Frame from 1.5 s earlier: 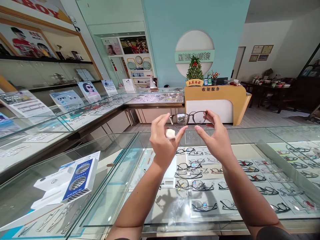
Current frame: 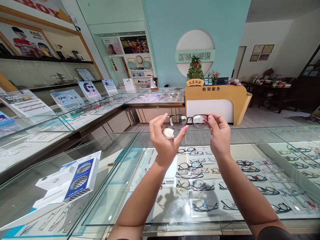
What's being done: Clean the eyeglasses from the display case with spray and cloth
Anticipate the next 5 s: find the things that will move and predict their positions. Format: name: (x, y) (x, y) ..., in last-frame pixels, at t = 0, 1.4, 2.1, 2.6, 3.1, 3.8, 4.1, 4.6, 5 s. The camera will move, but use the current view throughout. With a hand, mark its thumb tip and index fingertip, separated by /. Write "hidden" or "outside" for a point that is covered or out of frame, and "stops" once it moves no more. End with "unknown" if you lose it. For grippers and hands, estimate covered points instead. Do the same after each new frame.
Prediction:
brown thin-framed eyeglasses: (189, 121) (193, 122) (199, 127) (198, 127) (198, 127) (196, 121) (191, 120) (195, 140) (196, 152)
cream cleaning cloth: (169, 133) (170, 128) (175, 133) (174, 132) (175, 132) (180, 137) (176, 134) (184, 141) hidden
left hand: (187, 127)/(168, 115) (187, 126)/(174, 113) (192, 132)/(184, 116) (192, 133)/(182, 114) (192, 132)/(184, 113) (195, 129)/(194, 130) (191, 126)/(189, 126) (188, 144)/(189, 146) (189, 156)/(188, 156)
right hand: (209, 115)/(206, 116) (213, 120)/(210, 118) (197, 129)/(196, 131) (196, 129)/(195, 132) (195, 129)/(194, 132) (195, 126)/(193, 126) (191, 131)/(186, 128) (206, 122)/(206, 128) (204, 122)/(205, 129)

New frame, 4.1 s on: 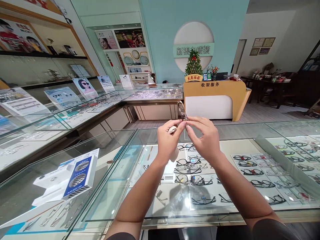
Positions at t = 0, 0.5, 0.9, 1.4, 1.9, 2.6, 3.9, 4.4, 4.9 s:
brown thin-framed eyeglasses: (183, 116) (190, 137) (193, 149) stops
black round-framed eyeglasses: (186, 147) (186, 147) (186, 147) (186, 147) (191, 144) (189, 122) (191, 125) (192, 122) (192, 121)
cream cleaning cloth: (173, 131) (182, 138) hidden hidden hidden (178, 145) (179, 152) (180, 150) (182, 149)
left hand: (187, 123)/(185, 123) (185, 141)/(187, 143) (187, 153)/(186, 152) (186, 152)/(185, 152) (183, 146)/(185, 146) (186, 124)/(184, 125) (191, 127)/(189, 129) (188, 124)/(185, 125) (187, 123)/(185, 123)
right hand: (188, 128)/(182, 125) (203, 118)/(203, 124) (200, 119)/(201, 126) (201, 120)/(202, 127) (201, 121)/(200, 127) (205, 121)/(204, 120) (196, 124)/(199, 126) (195, 124)/(197, 126) (192, 125)/(193, 126)

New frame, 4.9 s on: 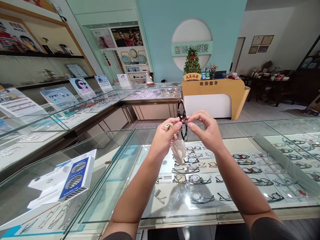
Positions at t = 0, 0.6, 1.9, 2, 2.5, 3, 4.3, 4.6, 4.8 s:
black round-framed eyeglasses: (183, 121) (185, 122) (182, 128) (181, 129) (179, 125) (169, 120) (181, 128) (185, 145) (198, 160)
cream cleaning cloth: (178, 149) (176, 148) (172, 150) (172, 150) (174, 148) (174, 144) (174, 157) (171, 172) (151, 170)
left hand: (183, 123)/(182, 123) (185, 124)/(183, 126) (181, 129)/(179, 132) (182, 130)/(178, 133) (179, 124)/(177, 129) (168, 118)/(166, 123) (182, 129)/(179, 132) (177, 144)/(178, 141) (149, 143)/(148, 139)
right hand: (189, 124)/(189, 125) (187, 126)/(190, 129) (210, 115)/(199, 120) (220, 108)/(196, 116) (193, 119)/(192, 115) (192, 125)/(194, 127) (177, 136)/(177, 134) (183, 151)/(181, 147) (197, 165)/(190, 159)

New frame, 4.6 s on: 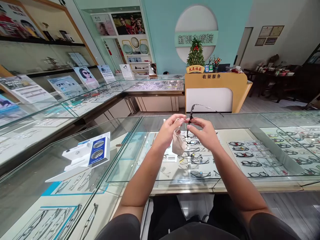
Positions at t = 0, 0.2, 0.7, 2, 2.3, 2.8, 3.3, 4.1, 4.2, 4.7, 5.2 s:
black round-framed eyeglasses: (190, 121) (199, 133) (208, 139) (189, 129) (189, 128) (186, 132) (191, 127) stops
cream cleaning cloth: (178, 142) (160, 146) (152, 136) (151, 133) (151, 133) (151, 133) (151, 133) (151, 133) (151, 133) (151, 133) (158, 130)
small white spray bottle: (165, 123) (165, 123) (165, 123) (175, 127) (173, 127) (178, 129) (181, 129) (143, 122) (139, 126) (134, 129) (137, 129)
left hand: (184, 120)/(184, 119) (160, 121)/(159, 120) (155, 122)/(148, 117) (172, 121)/(178, 131) (168, 120)/(177, 134) (180, 127)/(180, 135) (184, 129)/(182, 137) (146, 124)/(145, 123) (143, 127)/(140, 126) (139, 131)/(129, 128) unknown
right hand: (188, 126)/(186, 124) (198, 137)/(193, 134) (208, 141)/(201, 142) (190, 130)/(185, 131) (190, 129)/(184, 132) (187, 132)/(181, 137) (192, 127)/(186, 131) (194, 127)/(189, 128) stops

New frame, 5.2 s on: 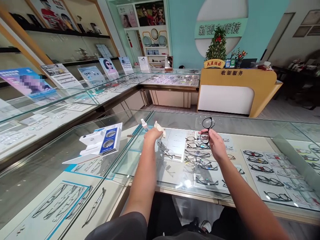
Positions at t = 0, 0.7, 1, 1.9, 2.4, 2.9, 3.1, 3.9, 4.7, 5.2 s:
black round-framed eyeglasses: (206, 131) (209, 129) (207, 130) (204, 131) (205, 131) (204, 132) (204, 131) (206, 130) (198, 138) (198, 140)
cream cleaning cloth: (167, 128) (182, 125) (195, 134) (201, 140) (202, 141) (199, 139) (201, 138) (203, 138) (196, 129) (196, 129)
right hand: (209, 131)/(202, 133) (212, 129)/(204, 131) (210, 130)/(203, 132) (205, 133)/(198, 135) (207, 133)/(200, 135) (205, 134)/(197, 135) (206, 133)/(198, 133) (208, 132)/(201, 133) (199, 139)/(192, 144) (200, 139)/(192, 143)

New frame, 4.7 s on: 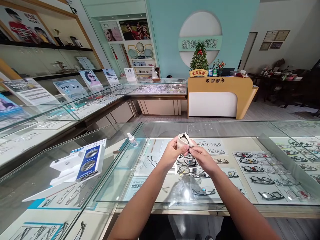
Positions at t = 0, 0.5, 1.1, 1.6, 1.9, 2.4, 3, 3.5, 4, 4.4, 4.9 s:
black round-framed eyeglasses: (188, 149) (189, 150) (187, 151) (189, 149) (190, 150) (187, 153) (186, 153) (198, 140) (199, 133) (196, 121) (190, 119)
cream cleaning cloth: (184, 141) (184, 141) (183, 143) (184, 142) (185, 142) (184, 143) (184, 144) (172, 134) (188, 130) (186, 116) (190, 125)
left hand: (190, 146)/(187, 144) (183, 141)/(184, 147) (185, 140)/(183, 147) (189, 147)/(187, 144) (186, 144)/(187, 144) (182, 138)/(183, 147) (182, 138)/(183, 146) (161, 127)/(169, 127) (189, 131)/(189, 127) (194, 122)/(186, 117) (198, 128)/(190, 120)
right hand: (189, 150)/(183, 156) (191, 149)/(183, 154) (188, 152)/(181, 159) (192, 147)/(186, 154) (192, 147)/(187, 154) (188, 152)/(182, 159) (187, 153)/(180, 158) (201, 140)/(194, 144) (203, 134)/(193, 139) (204, 121)/(191, 129) (196, 119)/(187, 127)

